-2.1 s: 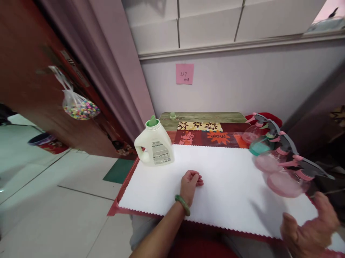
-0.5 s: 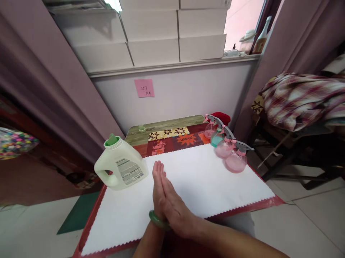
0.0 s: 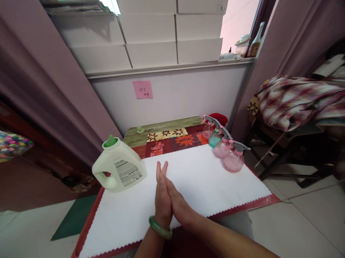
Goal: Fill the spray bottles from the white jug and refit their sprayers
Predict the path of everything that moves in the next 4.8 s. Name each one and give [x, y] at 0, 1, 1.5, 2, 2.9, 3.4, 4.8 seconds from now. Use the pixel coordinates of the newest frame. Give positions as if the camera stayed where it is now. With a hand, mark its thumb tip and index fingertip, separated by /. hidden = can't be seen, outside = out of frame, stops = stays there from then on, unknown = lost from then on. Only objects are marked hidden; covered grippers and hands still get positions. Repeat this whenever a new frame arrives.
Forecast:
white detergent jug: [121, 167] [121, 167] [121, 167] [138, 159] [162, 149] [159, 147] [159, 147]
pink spray bottle body: [233, 163] [233, 163] [233, 163] [233, 163] [230, 160] [185, 168] [155, 179]
grey and pink trigger sprayer: [239, 146] [239, 146] [239, 146] [239, 146] [238, 146] [200, 143] [153, 143]
left hand: [160, 174]/[165, 163] [167, 165]/[162, 147] [100, 173]/[85, 167] unknown
right hand: [165, 188]/[158, 176] [176, 162]/[173, 143] [211, 177]/[211, 177] [224, 177]/[224, 177] [231, 151]/[238, 160] [190, 153]/[189, 153] [144, 153]/[152, 161]

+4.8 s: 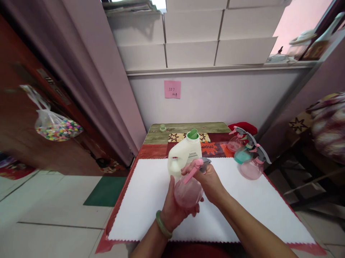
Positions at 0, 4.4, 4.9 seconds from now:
pink spray bottle body: [188, 192] [186, 121] [179, 127]
left hand: [173, 176]/[198, 187] [195, 114]/[185, 110] [180, 118]/[174, 119]

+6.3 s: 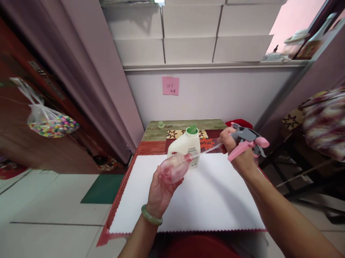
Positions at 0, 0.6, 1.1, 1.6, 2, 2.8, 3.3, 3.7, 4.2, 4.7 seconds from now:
pink spray bottle body: [174, 168] [191, 175] [192, 175] [191, 174] [191, 178] [193, 177] [198, 174] [194, 171] [199, 177] [200, 177]
grey and pink trigger sprayer: [248, 138] [223, 148] [225, 152] [223, 152] [228, 160] [233, 163] [225, 157] [230, 159] [229, 156] [226, 150]
left hand: [163, 163]/[173, 157] [174, 168]/[197, 181] [179, 170]/[192, 173] [196, 184]/[176, 166] [174, 167]/[194, 167] [179, 176]/[174, 161] [197, 185]/[192, 169] [182, 172]/[175, 157] [189, 166]/[198, 169] [185, 166]/[204, 180]
right hand: [220, 129]/[224, 143] [205, 147]/[192, 151] [206, 151]/[190, 150] [205, 146]/[194, 153] [205, 154]/[201, 161] [213, 154]/[202, 157] [212, 146]/[200, 154] [215, 149]/[203, 149] [225, 152]/[212, 154] [225, 149]/[210, 149]

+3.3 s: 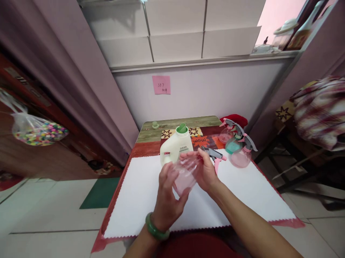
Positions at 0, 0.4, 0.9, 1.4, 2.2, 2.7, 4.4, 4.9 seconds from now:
pink spray bottle body: [184, 176] [182, 173] [187, 178] [187, 178] [183, 173] [183, 175] hidden [148, 147]
grey and pink trigger sprayer: [215, 156] [219, 157] [218, 154] [215, 149] [210, 148] [214, 151] hidden [160, 142]
pink spray bottle body: [240, 158] [240, 158] [240, 158] [240, 158] [240, 158] [240, 158] [240, 158] [237, 168]
grey and pink trigger sprayer: [249, 143] [249, 143] [249, 143] [249, 143] [249, 143] [249, 143] [249, 143] [254, 153]
left hand: [186, 186]/[177, 171] [169, 174]/[165, 159] [177, 167]/[188, 169] [174, 167]/[194, 180] [191, 184]/[175, 171] [173, 167]/[184, 163] unknown
right hand: [199, 145]/[188, 155] [201, 148]/[191, 149] [211, 152]/[200, 154] [211, 148]/[198, 148] [205, 147]/[199, 149] [207, 153]/[201, 151] [242, 152]/[257, 150] [242, 157]/[241, 156]

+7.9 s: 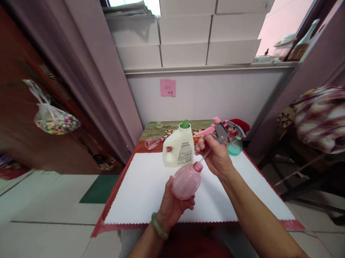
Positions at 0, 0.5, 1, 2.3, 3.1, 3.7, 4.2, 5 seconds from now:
pink spray bottle body: [187, 181] [172, 172] [161, 133] [166, 120] [171, 114] [179, 110] [167, 124] [175, 170]
grey and pink trigger sprayer: [219, 132] [238, 142] [229, 165] [229, 165] [229, 165] [229, 165] [229, 164] [234, 131]
left hand: [173, 174]/[193, 186] [163, 169]/[174, 168] [153, 126]/[157, 126] [168, 108]/[165, 114] [176, 105]/[164, 108] [191, 106]/[176, 103] [160, 114]/[159, 120] [165, 166]/[170, 167]
right hand: [205, 134]/[205, 144] [238, 137]/[230, 146] [221, 161]/[218, 169] [221, 161]/[218, 167] [221, 161]/[218, 167] [220, 161]/[218, 168] [221, 161]/[218, 168] [220, 130]/[220, 141]

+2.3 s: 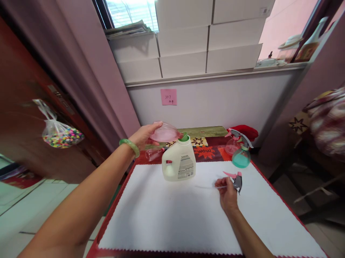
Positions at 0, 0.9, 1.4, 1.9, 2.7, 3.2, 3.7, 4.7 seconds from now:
pink spray bottle body: [164, 133] [169, 128] [177, 124] [165, 137] [174, 188] [177, 190] [184, 195] [182, 201]
grey and pink trigger sprayer: [237, 181] [236, 182] [236, 181] [237, 181] [238, 149] [218, 159] [207, 165] [213, 167]
left hand: [165, 123]/[163, 127] [173, 119]/[162, 121] [189, 119]/[173, 116] [157, 128]/[157, 133] [163, 185]/[169, 186] [167, 186]/[174, 184] [173, 191]/[181, 192] [194, 221]/[175, 191]
right hand: [227, 177]/[224, 184] [227, 177]/[224, 184] [226, 177]/[224, 184] [227, 176]/[224, 184] [221, 147]/[222, 159] [203, 159]/[200, 168] [198, 167]/[188, 172] [203, 171]/[196, 171]

